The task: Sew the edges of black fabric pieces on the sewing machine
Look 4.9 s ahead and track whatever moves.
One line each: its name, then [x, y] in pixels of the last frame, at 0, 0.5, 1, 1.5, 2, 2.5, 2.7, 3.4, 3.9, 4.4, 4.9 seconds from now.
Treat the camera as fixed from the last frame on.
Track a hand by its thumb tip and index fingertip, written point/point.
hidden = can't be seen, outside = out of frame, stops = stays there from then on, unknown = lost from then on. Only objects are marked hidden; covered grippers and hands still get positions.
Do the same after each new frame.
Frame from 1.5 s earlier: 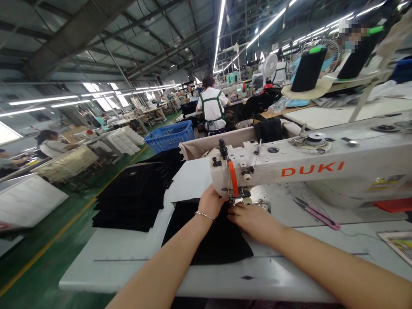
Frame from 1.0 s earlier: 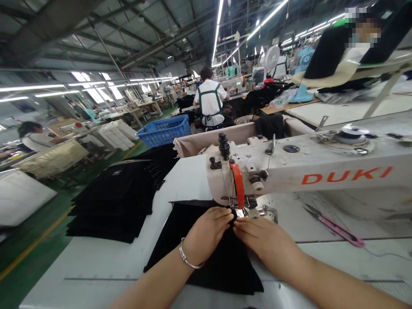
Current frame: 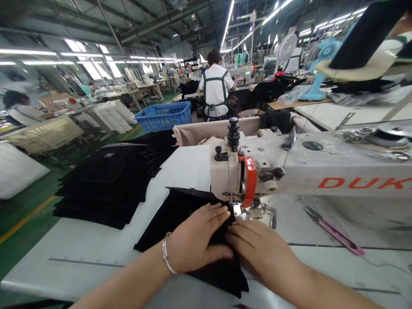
black fabric piece with zipper and label: [194, 240] [193, 238] [194, 233] [194, 233] [194, 232] [195, 235] [196, 234] [195, 236] [193, 235] [194, 215] [195, 216]
left hand: [233, 256]/[236, 218] [185, 283]/[215, 270] [217, 274]/[232, 265] [211, 262]/[222, 259] [204, 257]/[212, 256] [213, 272]/[232, 264] [210, 272]/[228, 262] [233, 290]/[245, 284] [237, 296]/[245, 292] [232, 261]/[238, 260] [230, 260]/[238, 261]
right hand: [237, 250]/[226, 242] [255, 281]/[228, 268] [251, 218]/[250, 218] [243, 298]/[236, 281] [238, 295]/[238, 297] [256, 298]/outside [257, 299]/[241, 295] outside [257, 308]/[241, 287] [252, 264]/[236, 261] [251, 247]/[245, 251]

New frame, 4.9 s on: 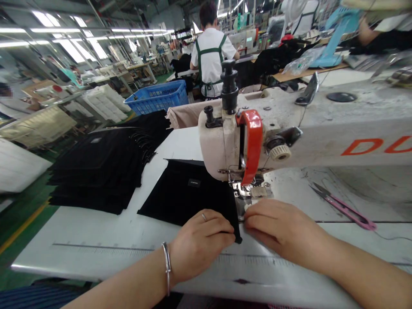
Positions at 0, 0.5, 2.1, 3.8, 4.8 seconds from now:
black fabric piece with zipper and label: [192, 197] [191, 189] [178, 170] [202, 260] [202, 259]
left hand: [230, 239]/[239, 239] [227, 228]/[236, 229] [184, 187]/[202, 179] outside outside
right hand: [252, 225]/[246, 229] [247, 236]/[234, 236] [258, 201]/[258, 200] [232, 307]/outside unknown

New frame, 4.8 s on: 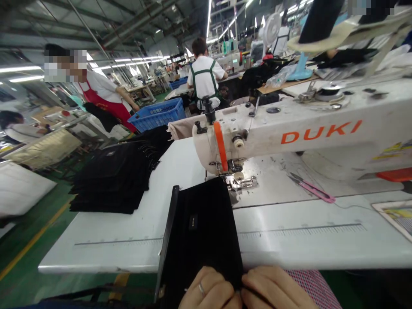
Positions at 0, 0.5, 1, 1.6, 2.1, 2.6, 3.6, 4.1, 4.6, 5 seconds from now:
black fabric piece with zipper and label: [203, 239] [202, 214] [200, 192] [198, 170] [195, 162] [194, 162] [196, 219] [195, 220] [194, 193] [193, 182]
left hand: [230, 292]/[239, 302] [228, 255]/[232, 264] [227, 232]/[232, 232] [223, 200]/[228, 197] [219, 183]/[224, 186] [214, 185]/[222, 180] [222, 212]/[229, 197] [238, 254]/[237, 228] [225, 218]/[230, 204] [223, 202]/[227, 192]

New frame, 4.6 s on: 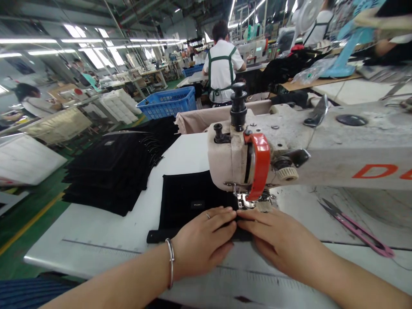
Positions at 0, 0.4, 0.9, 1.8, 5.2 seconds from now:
black fabric piece with zipper and label: [198, 206] [197, 191] [199, 189] [197, 183] hidden
left hand: [232, 245]/[239, 228] [231, 222]/[237, 210] [231, 216]/[236, 215] [232, 203]/[236, 204] [140, 220]/[153, 218]
right hand: [256, 233]/[236, 227] [255, 224]/[239, 214] [253, 215]/[261, 222] [252, 212]/[240, 206] unknown

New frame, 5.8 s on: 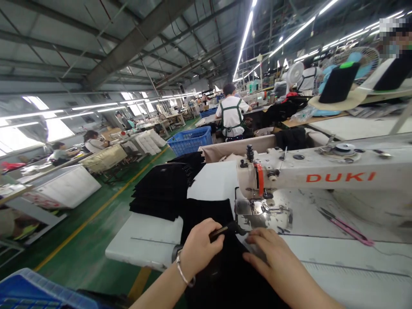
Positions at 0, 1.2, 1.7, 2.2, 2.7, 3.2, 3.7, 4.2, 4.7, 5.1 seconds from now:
black fabric piece with zipper and label: [216, 262] [254, 267] [241, 272] [199, 272] [223, 223] [228, 231] [227, 228] [227, 224] stops
left hand: [220, 235]/[222, 236] [231, 263]/[231, 261] [234, 257]/[229, 249] [227, 242]/[226, 241] [247, 198]/[247, 195] [249, 216]/[257, 210] [249, 213]/[256, 210] [246, 260]/[260, 238] [240, 237]/[248, 227] [244, 245]/[261, 232]
right hand: [249, 254]/[246, 246] [265, 277]/[254, 276] [261, 262]/[262, 268] [247, 287]/[225, 291] [258, 222]/[250, 221] [263, 229]/[253, 224] [264, 229]/[252, 223] [298, 230]/[273, 221] [275, 264]/[268, 250] [276, 264]/[269, 270]

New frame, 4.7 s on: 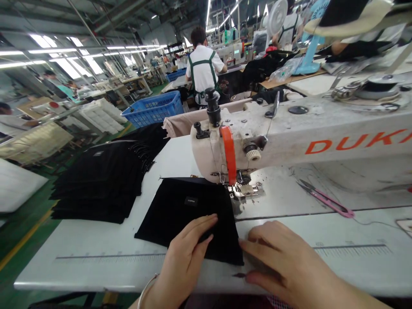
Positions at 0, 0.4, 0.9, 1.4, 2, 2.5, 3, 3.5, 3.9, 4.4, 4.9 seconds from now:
black fabric piece with zipper and label: [191, 220] [192, 219] [191, 218] [191, 205] [192, 203] [190, 200] [187, 183] [186, 170] [185, 170] [174, 210] [208, 252]
left hand: [207, 235]/[218, 220] [212, 248]/[233, 227] [233, 261]/[243, 238] [227, 237]/[235, 231] [230, 244]/[239, 239] [228, 240]/[235, 238] [224, 207]/[230, 207] [221, 188]/[225, 189] [221, 188]/[224, 189] [217, 198]/[227, 194] [209, 209]/[229, 199]
right hand: [249, 264]/[242, 247] [251, 267]/[243, 271] [251, 262]/[240, 269] [245, 254]/[234, 253] [246, 254]/[238, 257] [247, 245]/[234, 237] [241, 223]/[231, 214] [240, 211]/[229, 206] [239, 210]/[229, 206] [251, 199]/[245, 195] [249, 197]/[246, 197]

